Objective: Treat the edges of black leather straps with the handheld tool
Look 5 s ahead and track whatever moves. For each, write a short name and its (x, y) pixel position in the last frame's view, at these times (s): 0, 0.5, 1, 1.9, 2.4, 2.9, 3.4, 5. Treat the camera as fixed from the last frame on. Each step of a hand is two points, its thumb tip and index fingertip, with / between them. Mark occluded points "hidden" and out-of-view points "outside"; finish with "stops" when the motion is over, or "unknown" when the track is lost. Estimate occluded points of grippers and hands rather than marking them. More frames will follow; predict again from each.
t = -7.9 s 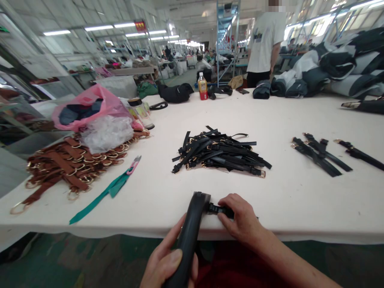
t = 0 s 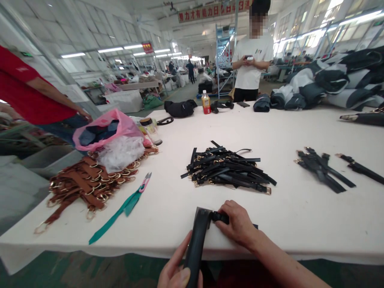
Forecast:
black handheld electric trimmer: hidden hidden (197, 245) (197, 251) (196, 253) (195, 256) (194, 255) hidden
right hand: (221, 221)/(221, 220) (223, 221)/(224, 220) (219, 220)/(221, 220) (220, 221)/(219, 223) (217, 210)/(218, 214) (219, 212)/(216, 213) (219, 222)/(218, 219) (221, 221)/(219, 218)

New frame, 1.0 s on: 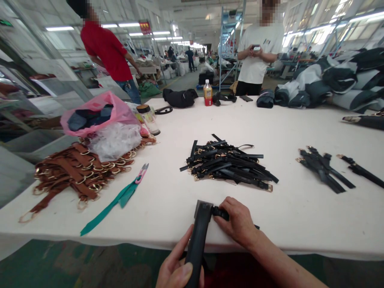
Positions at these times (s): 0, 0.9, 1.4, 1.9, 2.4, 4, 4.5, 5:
black handheld electric trimmer: (197, 240) (197, 247) (196, 249) (196, 252) (194, 251) hidden (198, 240) hidden
left hand: (189, 257)/(190, 229) (189, 262)/(191, 230) (187, 263)/(190, 230) (186, 270)/(194, 233) (189, 256)/(193, 226) unknown
right hand: (219, 216)/(221, 216) (221, 216)/(219, 219) (218, 205)/(218, 209) (219, 208)/(216, 208) (220, 217)/(219, 215) stops

